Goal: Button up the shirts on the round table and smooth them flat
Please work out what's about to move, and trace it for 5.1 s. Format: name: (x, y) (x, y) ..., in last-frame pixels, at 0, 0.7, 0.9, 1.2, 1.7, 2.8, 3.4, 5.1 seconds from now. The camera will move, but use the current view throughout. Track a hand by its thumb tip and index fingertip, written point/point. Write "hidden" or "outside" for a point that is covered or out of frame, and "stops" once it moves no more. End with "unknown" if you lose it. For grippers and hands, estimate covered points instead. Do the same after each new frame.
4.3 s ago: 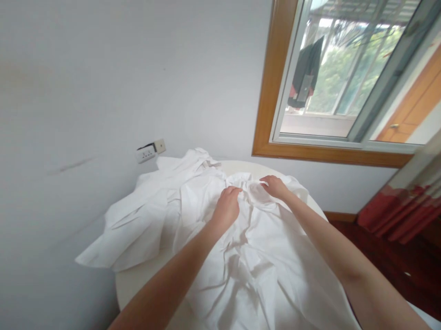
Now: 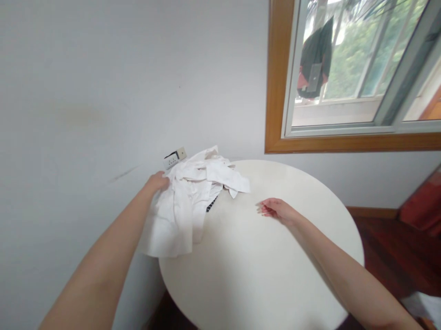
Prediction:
white button-up shirt: hidden (184, 203) (184, 203) (184, 203) (184, 203) (190, 195) (194, 186) (234, 230)
right hand: (263, 202)/(261, 205) (260, 219)/(264, 204) (260, 219)/(264, 205) unknown

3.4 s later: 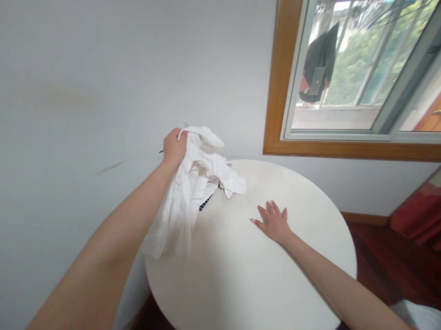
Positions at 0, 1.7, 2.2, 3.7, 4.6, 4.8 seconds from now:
white button-up shirt: (187, 183) (227, 232) (238, 238) (245, 243) stops
left hand: (184, 131)/(186, 135) (204, 167)/(201, 167) (224, 190)/(228, 188) (226, 204)/(227, 195) (225, 204)/(229, 194) (231, 204)/(230, 203)
right hand: (253, 220)/(258, 208) (302, 196)/(301, 197) (312, 175)/(310, 169) (292, 198)/(288, 192) (311, 189)/(313, 183) (288, 199)/(286, 198)

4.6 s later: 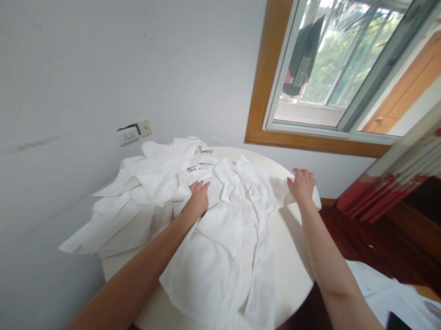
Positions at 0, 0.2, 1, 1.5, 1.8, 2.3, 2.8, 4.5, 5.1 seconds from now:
white button-up shirt: (227, 234) (227, 235) (241, 224) (241, 228) (242, 232) (236, 244) (242, 247) (239, 254) (241, 241)
left hand: (206, 194)/(209, 183) (213, 194)/(211, 193) (196, 194)/(194, 198) (212, 207)/(210, 198) (212, 220)/(217, 195) (215, 195)/(215, 199) (225, 204)/(224, 194) (225, 248)/(237, 235) (225, 176)/(225, 174)
right hand: (290, 178)/(293, 172) (269, 188)/(267, 186) (277, 199)/(272, 189) (279, 202)/(283, 212) (275, 191)/(277, 198) (266, 191)/(263, 194) (266, 208)/(265, 195) unknown

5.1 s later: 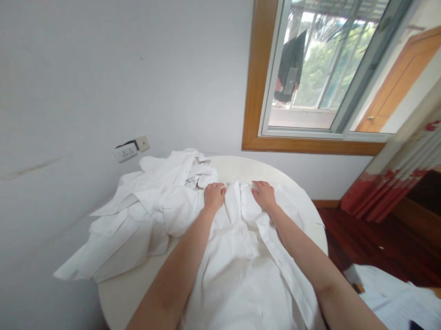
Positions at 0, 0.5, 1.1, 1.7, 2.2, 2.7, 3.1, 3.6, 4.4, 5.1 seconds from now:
left hand: (224, 185)/(224, 183) (228, 187)/(226, 192) (235, 194)/(226, 198) (230, 194)/(229, 195) (227, 193)/(225, 192) (228, 193)/(223, 193) (221, 179)/(221, 175) (225, 190)/(227, 187) (222, 192)/(222, 186) (210, 183)/(209, 181)
right hand: (254, 189)/(253, 183) (263, 182)/(265, 191) (263, 203)/(271, 199) (262, 188)/(261, 192) (266, 195)/(270, 195) (264, 194)/(265, 193) (268, 178)/(265, 176) (265, 187)/(262, 185) (255, 194)/(258, 186) (235, 201)/(235, 193)

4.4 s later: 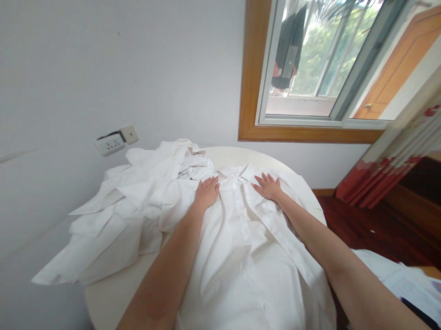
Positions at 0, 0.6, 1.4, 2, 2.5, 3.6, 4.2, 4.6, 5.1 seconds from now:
white button-up shirt: (245, 243) (236, 243) (226, 243) (234, 245) (234, 245) (238, 247) (241, 251) (241, 243) (241, 238)
left hand: (219, 185)/(218, 178) (205, 176)/(203, 174) (157, 173)/(146, 169) (214, 189)/(213, 183) (215, 191)/(212, 182) (212, 193)/(208, 184) (238, 182)/(235, 182) (238, 181)/(234, 179) (232, 177)/(230, 177)
right hand: (253, 185)/(256, 177) (232, 194)/(232, 185) (232, 194)/(231, 185) (235, 188)/(238, 180) (234, 181)/(240, 184) (254, 194)/(256, 183) (248, 202)/(251, 190) (264, 174)/(265, 172) (261, 171)/(263, 170)

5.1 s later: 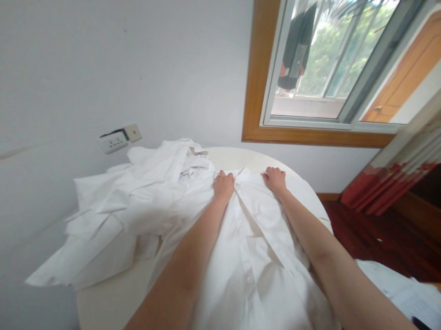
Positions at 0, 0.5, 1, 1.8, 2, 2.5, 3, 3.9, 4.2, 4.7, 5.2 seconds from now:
white button-up shirt: (241, 244) (242, 250) (243, 252) (236, 267) (238, 267) (236, 257) (238, 250) stops
left hand: (234, 180)/(232, 179) (234, 180)/(232, 179) (235, 180)/(232, 179) (227, 202)/(226, 191) (227, 203)/(227, 190) (226, 203)/(228, 192) (228, 191)/(231, 188) (227, 193)/(231, 190) (227, 194)/(233, 189) (233, 192)/(233, 188) (232, 192)/(233, 188)
right hand: (264, 174)/(267, 173) (247, 199)/(244, 192) (246, 232)/(239, 211) (247, 246)/(241, 222) (246, 204)/(242, 198) (239, 189)/(235, 186) (244, 184)/(240, 181) (240, 190)/(234, 187) (240, 187)/(238, 188) (240, 189)/(239, 184) (241, 191)/(237, 184)

